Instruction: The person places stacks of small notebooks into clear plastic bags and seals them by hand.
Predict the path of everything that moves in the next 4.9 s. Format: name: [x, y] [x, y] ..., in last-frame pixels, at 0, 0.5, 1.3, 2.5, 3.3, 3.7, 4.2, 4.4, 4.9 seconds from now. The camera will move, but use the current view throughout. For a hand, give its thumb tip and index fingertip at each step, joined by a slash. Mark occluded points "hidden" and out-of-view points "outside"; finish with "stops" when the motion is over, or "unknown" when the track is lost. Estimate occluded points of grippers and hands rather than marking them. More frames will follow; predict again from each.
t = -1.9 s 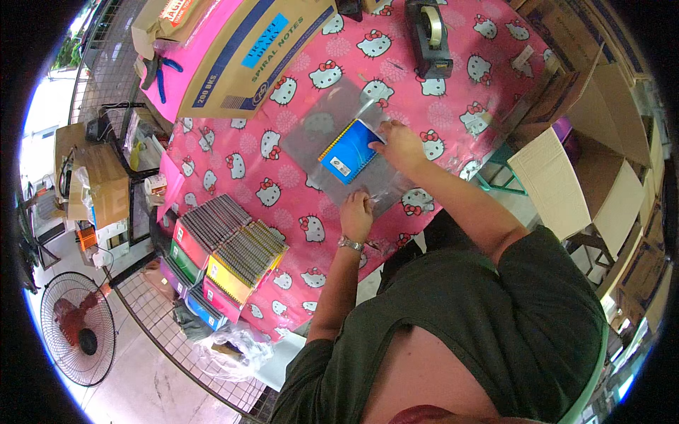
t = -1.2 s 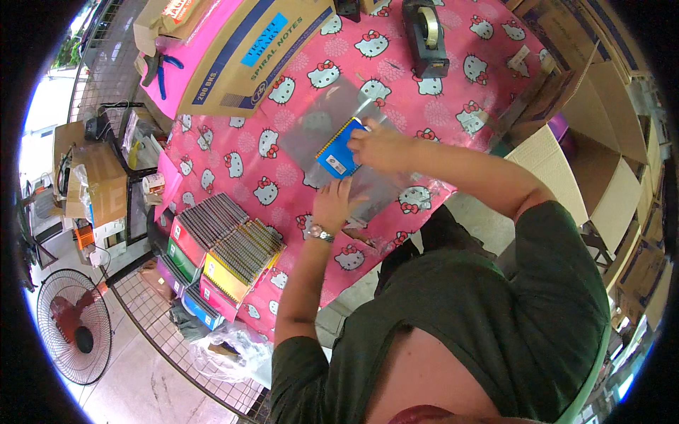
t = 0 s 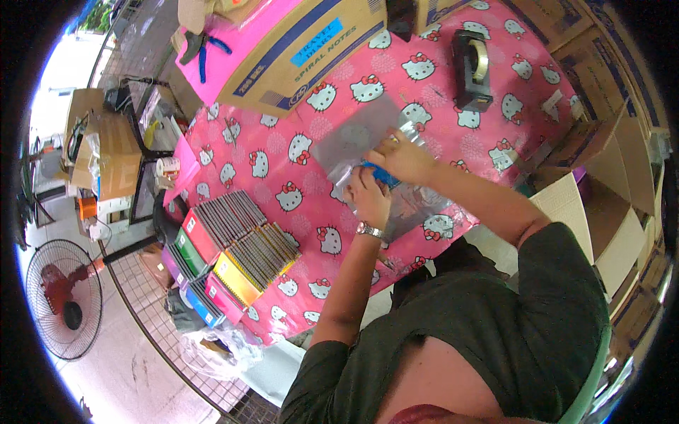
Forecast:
stack of small spiral notebooks with blue cover: [380, 172] [385, 160] [384, 164] [383, 167] [385, 202] [382, 203] [378, 197] [382, 197] [388, 196]
clear plastic wrapper: [380, 170] [385, 159] [387, 162] [386, 167] [386, 200] [382, 199] [379, 193] [382, 194] [388, 191]
left hand: [382, 182]/[372, 165] [378, 171]/[371, 157] [378, 178]/[371, 165] [393, 192]/[382, 172] [365, 200]/[369, 183] [368, 211]/[372, 199] [372, 203]/[367, 197] [369, 205]/[363, 195] [372, 196]/[372, 184]
right hand: [384, 164]/[369, 153] [390, 166]/[380, 154] [478, 93]/[484, 94] [391, 162]/[392, 139] [395, 194]/[384, 182] [399, 211]/[389, 198] [387, 195]/[390, 193] [449, 110]/[447, 106] [465, 124]/[462, 125]

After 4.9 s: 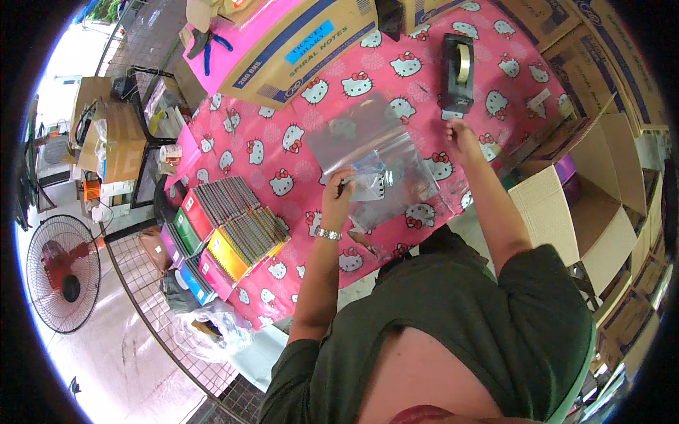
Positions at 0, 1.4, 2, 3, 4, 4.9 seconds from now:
stack of small spiral notebooks with blue cover: [366, 184] [324, 223] [315, 229] [316, 235] [321, 231] [326, 223]
clear plastic wrapper: [366, 180] [321, 225] [312, 228] [316, 234] [321, 230] [326, 223]
left hand: [353, 185]/[352, 174] [335, 241]/[326, 225] [291, 240]/[290, 223] [318, 250]/[313, 242] [309, 235]/[306, 223] [322, 240]/[307, 214]
right hand: [443, 118]/[440, 119] [352, 232]/[330, 203] [332, 203]/[318, 195] [329, 246]/[327, 235] [451, 117]/[449, 116] [338, 240]/[330, 208]

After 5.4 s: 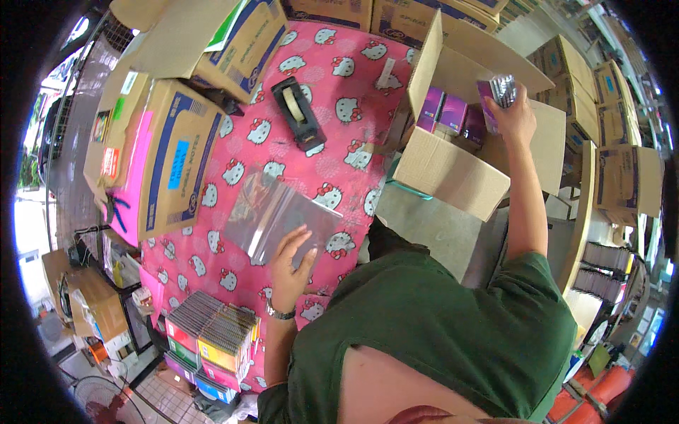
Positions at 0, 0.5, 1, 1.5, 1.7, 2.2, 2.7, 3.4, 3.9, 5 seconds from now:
purple spiral notebook: hidden hidden hidden [174, 360] [186, 363] [176, 358] [190, 363] [313, 321] [285, 333] hidden
green and red spiral notebooks: hidden hidden hidden [185, 352] [185, 352] [188, 351] [181, 332] [199, 323] [255, 295] [314, 318]
left hand: [314, 251]/[309, 235] [288, 258]/[283, 246] [269, 307]/[263, 298] [179, 370]/[179, 370] [190, 371]/[189, 373] [187, 356]/[181, 361] [195, 382]/[189, 379] [324, 319]/[297, 323] [305, 341]/[300, 339] [309, 324]/[304, 323]
right hand: [489, 99]/[517, 84] [454, 153]/[465, 164] [448, 149]/[449, 152] [263, 200]/[251, 193] [187, 353]/[179, 350] [171, 341]/[164, 331] [173, 322]/[165, 307] [198, 309]/[176, 297] [250, 289]/[230, 277] [268, 330]/[261, 311]

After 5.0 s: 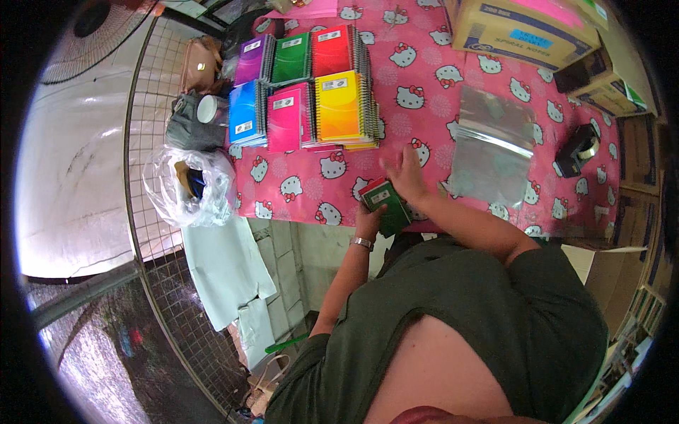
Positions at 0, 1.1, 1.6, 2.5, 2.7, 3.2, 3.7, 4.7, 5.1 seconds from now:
stack of small spiral notebooks with blue cover: [386, 206] [298, 188] [295, 199] [478, 171] [472, 172] [467, 171] [496, 144] stops
green and red spiral notebooks: [386, 206] [324, 190] [325, 190] hidden hidden hidden hidden hidden hidden
yellow spiral notebook: [337, 105] [285, 190] [257, 186] hidden hidden hidden hidden hidden hidden
pink spiral notebook: [285, 119] [291, 118] [293, 203] hidden hidden hidden hidden hidden hidden
left hand: [382, 203]/[376, 196] [292, 194]/[298, 182] [279, 207]/[287, 189] [468, 187]/[465, 154] [468, 189]/[462, 156] [458, 189]/[460, 159] [468, 143]/[468, 130] [451, 134]/[450, 129] [494, 188]/[500, 165]
right hand: [379, 163]/[397, 147] [297, 114]/[316, 86] [246, 118]/[263, 83] [479, 188]/[491, 157] [474, 190]/[489, 158] [476, 194]/[494, 150] [513, 140]/[506, 158] [521, 168]/[522, 158] [524, 138]/[523, 130]

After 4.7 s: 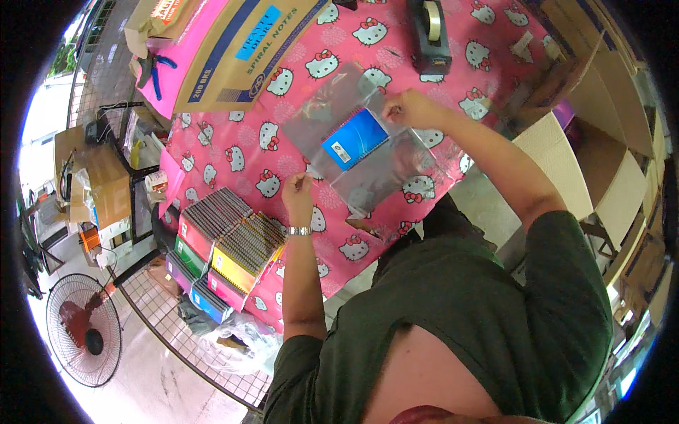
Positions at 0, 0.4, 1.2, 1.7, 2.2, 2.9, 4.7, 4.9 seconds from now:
clear plastic wrapper: [358, 141] [357, 133] [352, 131] [355, 138] [355, 136] [351, 125] [347, 146] [347, 144]
left hand: [315, 179]/[311, 177] [394, 169]/[376, 148] [383, 165]/[375, 146] [358, 159]/[355, 142] [342, 166]/[329, 148] [344, 151]/[343, 148] [352, 167]/[345, 151] [353, 168]/[345, 152]
right hand: [394, 128]/[387, 117] [371, 96]/[365, 90] [336, 101]/[331, 99] [345, 120]/[340, 114] [362, 146]/[358, 135] [356, 187]/[348, 153] [345, 137]/[347, 136] [357, 151]/[358, 142]

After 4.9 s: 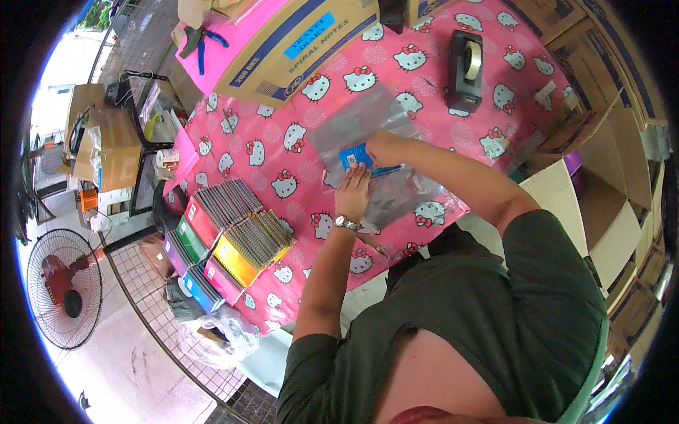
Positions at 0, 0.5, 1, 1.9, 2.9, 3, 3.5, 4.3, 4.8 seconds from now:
stack of small spiral notebooks with blue cover: [366, 159] [372, 158] [379, 184] [372, 178] [374, 181] [379, 180] [357, 187] [363, 199] [368, 196]
clear plastic wrapper: [368, 159] [374, 158] [379, 184] [372, 176] [374, 178] [379, 178] [357, 187] [363, 196] [366, 192]
left hand: [370, 183]/[366, 166] [390, 182]/[386, 162] [359, 182]/[366, 165] [364, 193]/[360, 187] [359, 185]/[358, 174] [361, 182]/[361, 171] [344, 204]/[344, 195] [328, 199]/[333, 185] [351, 191]/[354, 180]
right hand: [377, 168]/[380, 159] [377, 153]/[377, 137] [398, 175]/[389, 168] [382, 186]/[387, 181] [361, 175]/[360, 163] [372, 180]/[371, 157] [366, 205]/[345, 176] [392, 188]/[381, 169] [370, 191]/[365, 182]

